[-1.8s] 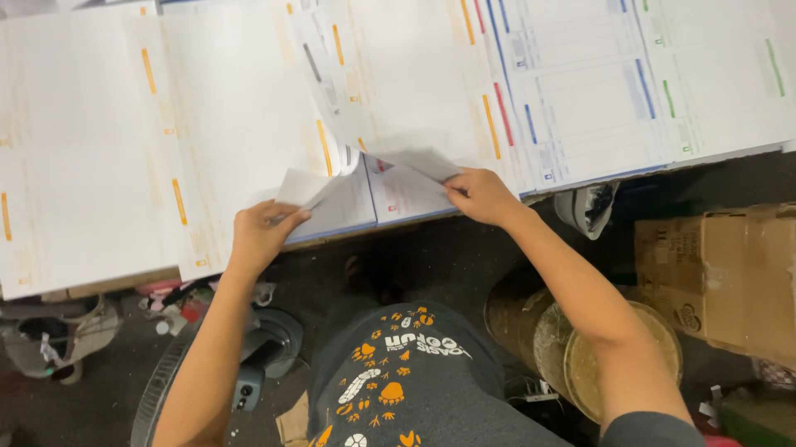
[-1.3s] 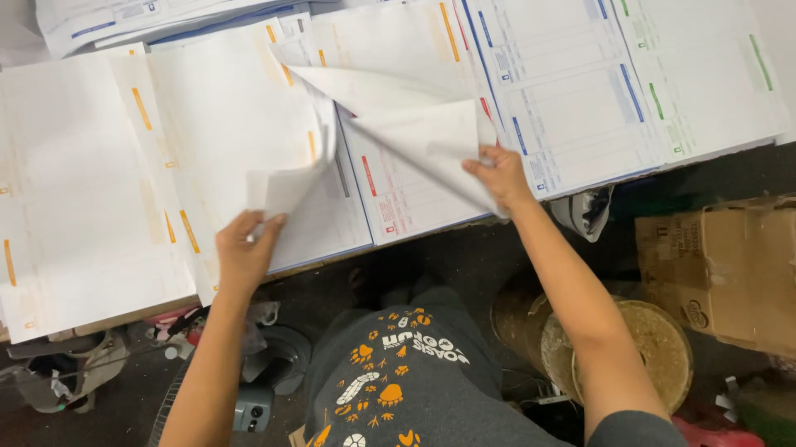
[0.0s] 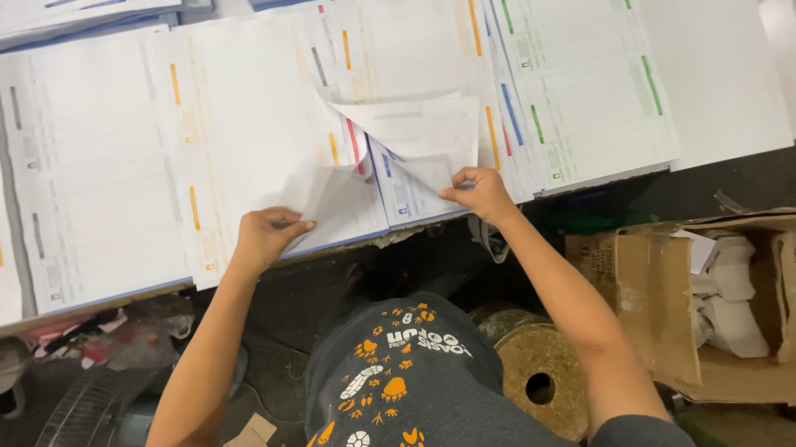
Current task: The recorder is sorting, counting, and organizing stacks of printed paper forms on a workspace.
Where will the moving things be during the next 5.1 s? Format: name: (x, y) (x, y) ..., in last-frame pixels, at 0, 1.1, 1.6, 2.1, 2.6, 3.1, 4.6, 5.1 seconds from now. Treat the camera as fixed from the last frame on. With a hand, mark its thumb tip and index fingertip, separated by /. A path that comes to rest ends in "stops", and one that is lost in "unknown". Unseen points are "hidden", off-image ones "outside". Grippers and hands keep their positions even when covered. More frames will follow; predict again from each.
set of printed forms with orange top sheet: (417, 84) (566, 87) (589, 61) (606, 57) (603, 54) (602, 52) (587, 69) (609, 39)
set of printed forms with orange top sheet: (261, 139) (381, 129) (419, 107) (444, 97) (448, 98) (442, 99) (475, 94) hidden
left hand: (308, 225)/(299, 224) (447, 216)/(466, 195) (481, 207)/(480, 186) (484, 183)/(482, 176) (482, 177)/(473, 172) (453, 163)/(441, 168) (534, 196)/(536, 189) (555, 186)/(562, 167)
right hand: (443, 192)/(449, 189) (582, 187)/(580, 178) (601, 159)/(599, 155) (630, 128)/(627, 129) (645, 114)/(637, 114) (645, 112)/(643, 120) (578, 180)/(574, 169) (652, 115)/(639, 97)

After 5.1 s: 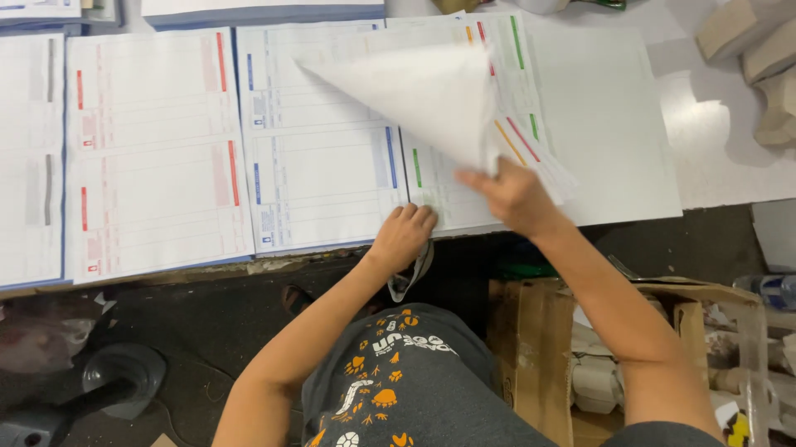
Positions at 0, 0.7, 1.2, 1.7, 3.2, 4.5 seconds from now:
set of printed forms with orange top sheet: (442, 106) (438, 95) (385, 91) (360, 185) (337, 110) (608, 139)
left hand: (423, 239)/(431, 220) (370, 191)/(363, 178) (236, 141)/(203, 109) (253, 190)/(238, 178) (206, 179)/(207, 182) (351, 185)/(351, 168)
right hand: (489, 182)/(471, 163) (490, 160)/(481, 155) (556, 30)/outside (452, 147)/(451, 123) (480, 160)/(475, 151) (625, 210)/(632, 209)

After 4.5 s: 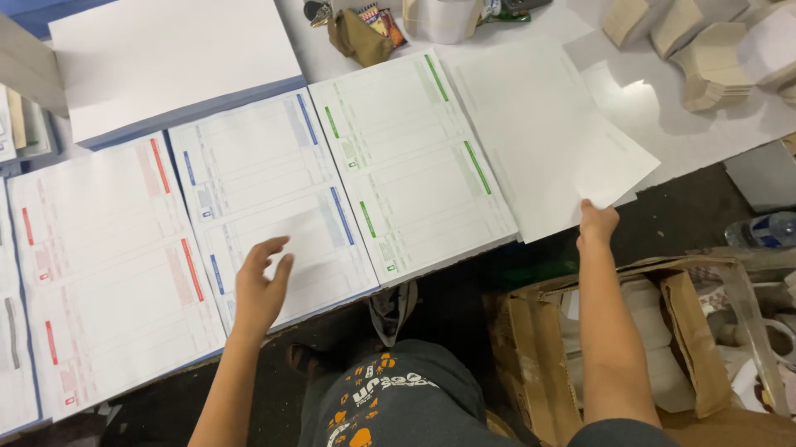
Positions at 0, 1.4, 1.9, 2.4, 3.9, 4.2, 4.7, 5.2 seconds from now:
set of printed forms with orange top sheet: hidden outside outside outside outside outside outside (15, 362)
left hand: (293, 257)/(290, 240) outside outside outside outside outside outside outside
right hand: (585, 198)/(592, 195) outside outside outside outside outside outside (107, 417)/(112, 410)

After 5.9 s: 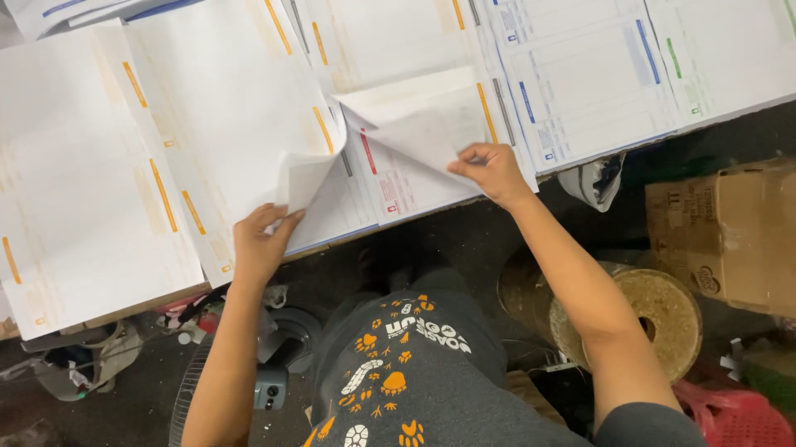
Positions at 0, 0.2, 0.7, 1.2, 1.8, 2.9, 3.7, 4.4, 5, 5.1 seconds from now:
set of printed forms with orange top sheet: (408, 81) (419, 81) (483, 8) (567, 52) (572, 38) outside outside outside stops
set of printed forms with orange top sheet: (236, 137) (248, 129) (344, 125) (416, 104) (412, 100) (519, 60) (607, 41) (600, 31) (587, 42) (604, 31)
left hand: (297, 214)/(290, 210) (300, 211)/(296, 205) (415, 209)/(439, 185) (478, 189)/(477, 172) (465, 178)/(454, 175) (587, 153)/(587, 144) (631, 128)/(627, 120) (628, 124)/(625, 119) (597, 109)/(584, 113) (606, 100)/(598, 111)
right hand: (449, 171)/(454, 170) (476, 138)/(476, 138) (518, 71)/(508, 40) (582, 153)/(581, 148) (596, 141)/(599, 139) (714, 107)/(717, 93) (747, 76)/(751, 70) (779, 41)/(768, 45) (779, 41)/(771, 46) (783, 38)/(780, 46)

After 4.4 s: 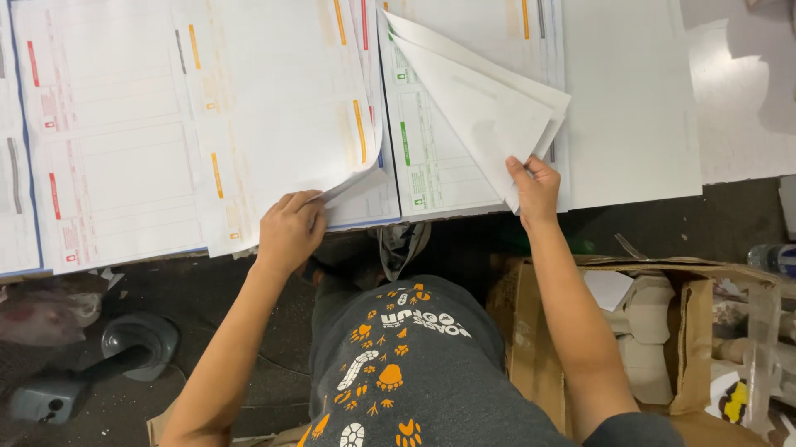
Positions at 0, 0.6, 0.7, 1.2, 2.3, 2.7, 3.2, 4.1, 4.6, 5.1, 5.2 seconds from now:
set of printed forms with orange top sheet: (479, 93) (477, 88) (484, 88) (543, 76) (440, 52) (448, 73) (459, 72) (292, 16) (188, 37) (210, 124) (218, 118)
set of printed forms with orange top sheet: (280, 112) (277, 120) (275, 114) (319, 114) hidden hidden hidden hidden hidden hidden hidden
left hand: (320, 214)/(319, 208) (289, 192)/(278, 192) (283, 186)/(269, 197) (376, 213)/(401, 181) (431, 215)/(435, 190) (440, 181)/(437, 167) (338, 133)/(332, 115) (21, 69)/(21, 83) outside outside (21, 171)/(15, 160)
right hand: (508, 159)/(504, 160) (509, 158)/(507, 161) (516, 155)/(518, 162) (584, 130)/(605, 105) (493, 154)/(479, 132) (475, 182)/(478, 178) (519, 110)/(486, 106) outside (429, 20)/outside (377, 90)/(391, 66) (364, 98)/(376, 69)

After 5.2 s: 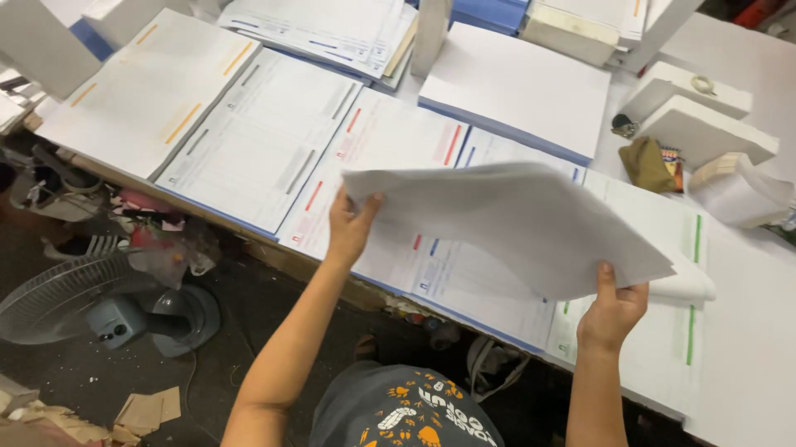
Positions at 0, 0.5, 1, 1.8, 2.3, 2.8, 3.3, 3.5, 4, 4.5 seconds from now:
set of printed forms with orange top sheet: (504, 223) (515, 223) (492, 242) (490, 228) (460, 226) (451, 207) (510, 243) (654, 292) (790, 402) (775, 389)
single green-printed form sheet: (653, 267) (653, 267) (653, 267) (653, 267) (653, 267) (653, 267) (653, 267) (652, 273) (652, 283) (673, 344)
left hand: (377, 191)/(371, 182) (369, 191)/(370, 181) (362, 197)/(358, 180) (352, 188)/(353, 174) (353, 189)/(350, 174) (332, 184)/(327, 178) (419, 199)/(417, 188) (579, 202)/(577, 181) (621, 268)/(601, 248) (645, 293)/(626, 282)
right hand: (606, 263)/(625, 250) (617, 270)/(641, 267) (595, 273)/(616, 260) (595, 278)/(611, 284) (573, 273)/(592, 263) (577, 272)/(589, 264) (630, 337)/(624, 329) (748, 405)/(744, 403) outside outside

